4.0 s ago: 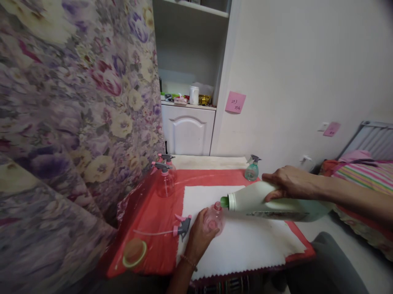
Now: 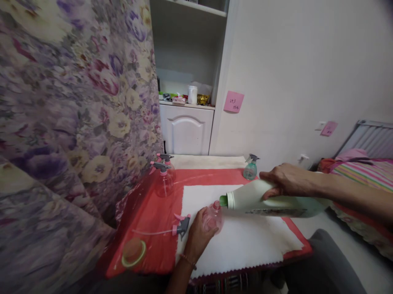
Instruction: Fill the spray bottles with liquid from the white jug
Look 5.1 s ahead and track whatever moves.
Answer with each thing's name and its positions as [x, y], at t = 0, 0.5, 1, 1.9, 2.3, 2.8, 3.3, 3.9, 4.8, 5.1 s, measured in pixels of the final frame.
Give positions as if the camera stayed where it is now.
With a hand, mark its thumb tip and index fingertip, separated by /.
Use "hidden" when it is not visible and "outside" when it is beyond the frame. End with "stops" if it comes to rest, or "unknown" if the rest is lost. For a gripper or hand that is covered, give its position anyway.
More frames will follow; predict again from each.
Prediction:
white jug with green spout: [277, 199] [277, 202] [278, 214] [222, 175] stops
clear pink spray bottle: [213, 218] [213, 218] [213, 218] [212, 219] [217, 220] [222, 221] [231, 227] [235, 227] [241, 225] [241, 224]
grey and pink spray head with tube: [181, 226] [181, 226] [181, 226] [181, 226] [181, 226] [181, 226] [181, 226] [183, 225] [234, 185] [234, 189]
right hand: [263, 198]/[269, 187] [265, 198]/[270, 188] [271, 197]/[274, 195] [221, 187]/[223, 183] [223, 189]/[224, 185] [233, 236]/[231, 208] [231, 247]/[230, 212] [236, 243]/[233, 214] [243, 240]/[241, 210] [241, 241]/[240, 210]

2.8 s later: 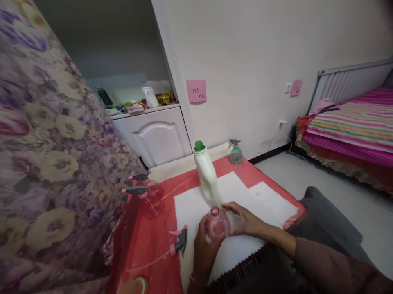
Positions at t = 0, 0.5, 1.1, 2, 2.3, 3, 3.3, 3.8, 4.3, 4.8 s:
clear pink spray bottle: [217, 224] [227, 226] [231, 225] [237, 219] [237, 218] [238, 219] [237, 218] [237, 218] [237, 219] [245, 218]
grey and pink spray head with tube: [180, 241] [180, 241] [181, 241] [207, 195] [213, 194] [225, 202] stops
left hand: [221, 233]/[209, 214] [217, 237]/[210, 222] [174, 251]/[180, 240] [229, 197]/[213, 190] [230, 197]/[220, 191] [239, 204]/[233, 202] [236, 206]/[232, 202] [238, 205]/[233, 201] [237, 207]/[233, 200] [237, 211]/[232, 202]
right hand: [230, 236]/[223, 206] [232, 247]/[223, 210] [235, 242]/[226, 212] [241, 234]/[233, 204] [240, 236]/[233, 204] [240, 237]/[232, 204] [240, 238]/[232, 203] [240, 238]/[231, 203] [239, 237]/[230, 202] [236, 209]/[234, 206]

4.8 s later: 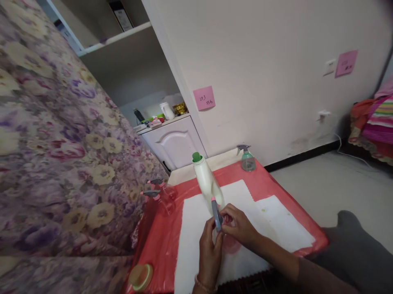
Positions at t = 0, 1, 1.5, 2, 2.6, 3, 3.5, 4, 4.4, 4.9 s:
left hand: [223, 230]/[221, 219] [217, 213]/[219, 218] stops

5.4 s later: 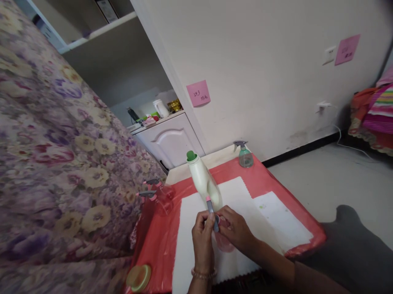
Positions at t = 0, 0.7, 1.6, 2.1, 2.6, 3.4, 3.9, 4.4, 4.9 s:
left hand: [212, 215]/[216, 220] [209, 222]/[208, 212] [212, 216]/[213, 210] unknown

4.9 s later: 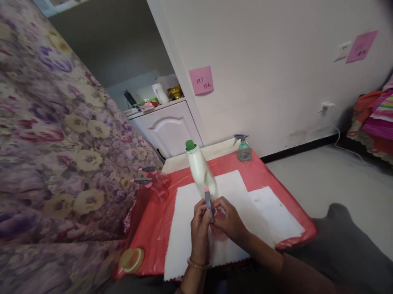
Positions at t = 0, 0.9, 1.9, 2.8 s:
clear pink spray bottle: [219, 228] [219, 230] [218, 228] [228, 225]
grey and pink spray head with tube: [209, 204] [209, 205] [209, 205] [219, 201]
left hand: [209, 210]/[213, 207] [210, 211]/[213, 209] [206, 211]/[211, 203] [220, 234]/[218, 222]
right hand: [209, 216]/[214, 210] [208, 220]/[211, 209] [210, 224]/[210, 210] [235, 218]/[228, 205]

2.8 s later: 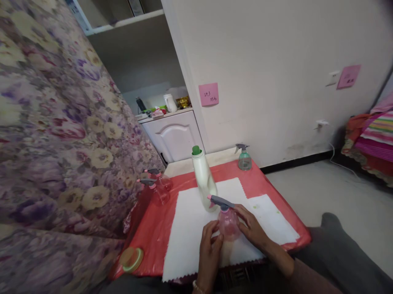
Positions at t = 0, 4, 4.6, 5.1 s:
clear pink spray bottle: [229, 225] [248, 171] stops
grey and pink spray head with tube: [221, 203] [246, 156] stops
left hand: [221, 233]/[219, 222] [190, 236]/[191, 234] [158, 194]/[151, 193] [153, 188]/[151, 188]
right hand: [236, 219]/[230, 207] [223, 288]/[211, 273] unknown

